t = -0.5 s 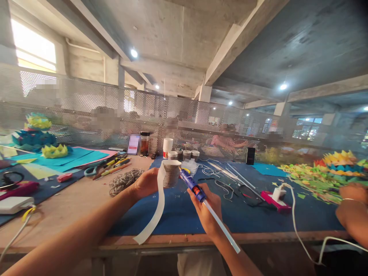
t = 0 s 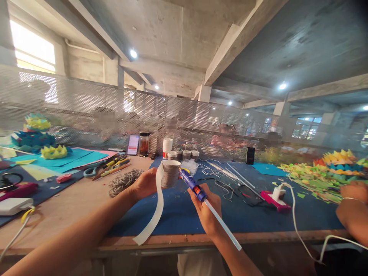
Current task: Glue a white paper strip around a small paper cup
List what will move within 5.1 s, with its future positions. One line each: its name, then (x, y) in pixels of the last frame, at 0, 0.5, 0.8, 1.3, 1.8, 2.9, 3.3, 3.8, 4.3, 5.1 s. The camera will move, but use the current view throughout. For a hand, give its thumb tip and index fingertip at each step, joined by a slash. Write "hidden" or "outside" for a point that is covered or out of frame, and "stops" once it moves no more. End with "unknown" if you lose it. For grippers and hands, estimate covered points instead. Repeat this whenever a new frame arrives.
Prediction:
small twine-wrapped paper cup: (170, 173) (169, 174) (169, 174) (169, 174) (169, 173) (169, 174) (169, 174) (168, 174) (168, 174) (167, 163)
white paper strip: (159, 209) (150, 206) (151, 206) (151, 206) (151, 205) (151, 206) (151, 206) (150, 207) (149, 208) (156, 194)
blue hot glue gun: (194, 187) (195, 186) (196, 185) (195, 185) (194, 187) (193, 188) (194, 187) (195, 187) (194, 187) (185, 196)
left hand: (158, 171)/(171, 171) (159, 170)/(174, 169) (160, 170)/(175, 169) (159, 170)/(174, 168) (159, 170)/(170, 170) (159, 171)/(170, 169) (159, 169)/(173, 169) (159, 168)/(174, 167) (159, 169)/(173, 168) (160, 164)/(166, 165)
right hand: (191, 190)/(195, 196) (192, 190)/(195, 193) (192, 190)/(195, 194) (192, 190)/(196, 196) (191, 192)/(195, 196) (191, 193)/(195, 199) (192, 192)/(196, 199) (192, 191)/(195, 196) (191, 191)/(196, 198) (198, 201)/(190, 191)

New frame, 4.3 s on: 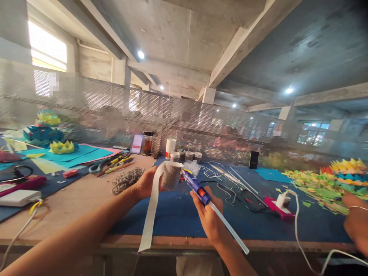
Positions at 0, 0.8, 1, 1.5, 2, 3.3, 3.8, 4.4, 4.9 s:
small twine-wrapped paper cup: (171, 175) (170, 164) (170, 163) (176, 159) (177, 162) (180, 167) stops
white paper strip: (152, 207) (158, 194) (165, 195) (177, 187) (190, 173) (193, 167) stops
blue hot glue gun: (197, 189) (187, 198) stops
left hand: (162, 169)/(176, 169) (164, 164)/(169, 165) (167, 165)/(169, 164) (177, 160)/(174, 154) (177, 163)/(176, 158) (180, 169)/(185, 161) stops
right hand: (194, 193)/(198, 201) (200, 204)/(192, 193) (198, 203)/(189, 194) (178, 171)/(181, 166) (187, 169)/(188, 164) (193, 164)/(193, 169) stops

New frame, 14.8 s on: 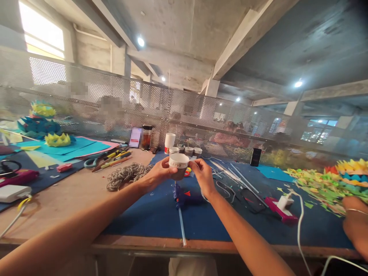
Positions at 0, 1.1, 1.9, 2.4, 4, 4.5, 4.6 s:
small twine-wrapped paper cup: hidden (171, 162) (159, 158) (157, 156) (129, 208) (129, 208) (127, 210)
white paper strip: (188, 162) (188, 164) (174, 168) (172, 165) (164, 212) (169, 208) (167, 207)
red and yellow scissors: (187, 172) (187, 172) (180, 170) hidden (138, 259) (145, 267) (144, 267)
right hand: (190, 161)/(190, 165) (194, 157)/(188, 160) (179, 171)/(180, 167) unknown

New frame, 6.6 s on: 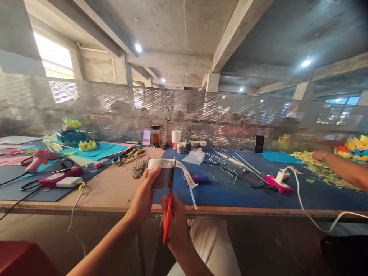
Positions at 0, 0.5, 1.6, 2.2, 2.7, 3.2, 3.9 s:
small twine-wrapped paper cup: (161, 173) (161, 173) (156, 172) (154, 172) (152, 173) (153, 174) (146, 175)
white paper strip: (183, 168) (183, 168) (177, 167) (170, 165) (168, 174) (170, 174) (156, 198)
left hand: (160, 167)/(164, 166) (158, 167)/(164, 165) (154, 165)/(160, 165) (151, 165)/(158, 167) (150, 166)/(158, 168) (150, 168)/(158, 169) (142, 171)/(148, 169)
right hand: (164, 196)/(161, 205) (165, 193)/(162, 207) (157, 189)/(158, 203) (156, 189)/(157, 206) (163, 187)/(158, 205) unknown

